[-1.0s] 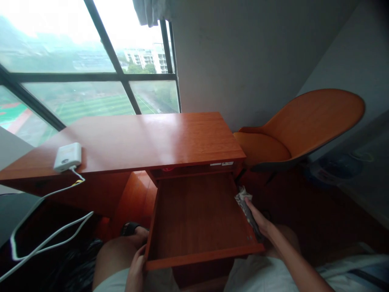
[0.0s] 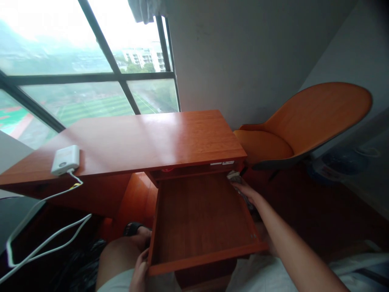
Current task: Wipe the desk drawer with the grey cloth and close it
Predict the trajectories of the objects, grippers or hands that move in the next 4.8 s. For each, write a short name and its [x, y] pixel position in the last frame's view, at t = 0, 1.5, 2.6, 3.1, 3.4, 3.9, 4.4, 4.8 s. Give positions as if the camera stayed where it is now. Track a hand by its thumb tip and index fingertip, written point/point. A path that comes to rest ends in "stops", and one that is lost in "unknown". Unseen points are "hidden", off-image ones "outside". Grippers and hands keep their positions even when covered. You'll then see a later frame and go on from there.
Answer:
grey patterned cloth: [236, 180] [246, 197] [263, 226] [217, 228] [176, 234] [211, 229] [217, 239] [218, 240]
wooden desk drawer: [202, 225] [201, 224] [200, 212] [200, 206] [199, 205] [199, 206] [196, 195] [196, 189]
left hand: [148, 260]/[151, 249] [150, 256]/[149, 247] [152, 236]/[153, 227] [154, 220]/[158, 219] [154, 218]/[158, 217] [163, 221]/[168, 211] [182, 202]/[184, 200] [184, 199]/[185, 185]
right hand: [233, 183]/[232, 178] [241, 191]/[235, 191] [268, 221]/[264, 217] [220, 217]/[213, 211] [188, 224]/[179, 224] [221, 223]/[220, 222] [231, 238]/[225, 232] [231, 238]/[225, 229]

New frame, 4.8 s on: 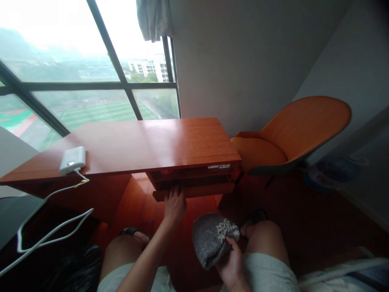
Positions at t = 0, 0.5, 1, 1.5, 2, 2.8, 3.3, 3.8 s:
grey patterned cloth: [213, 239] [213, 238] [213, 231] [204, 222] [202, 216] [189, 147] [195, 148] [193, 150]
wooden desk drawer: [194, 187] [194, 184] [191, 178] stops
left hand: [182, 199]/[184, 186] [186, 207]/[190, 191] [197, 200]/[200, 200] [200, 215]/[204, 212] [186, 203]/[196, 204] [177, 141]/[171, 127] [181, 157]/[180, 147] [176, 160]/[178, 157]
right hand: [226, 237]/[220, 230] [226, 236]/[220, 230] [230, 228]/[220, 224] [220, 210]/[216, 208] [218, 202]/[215, 200] [209, 148]/[208, 152] stops

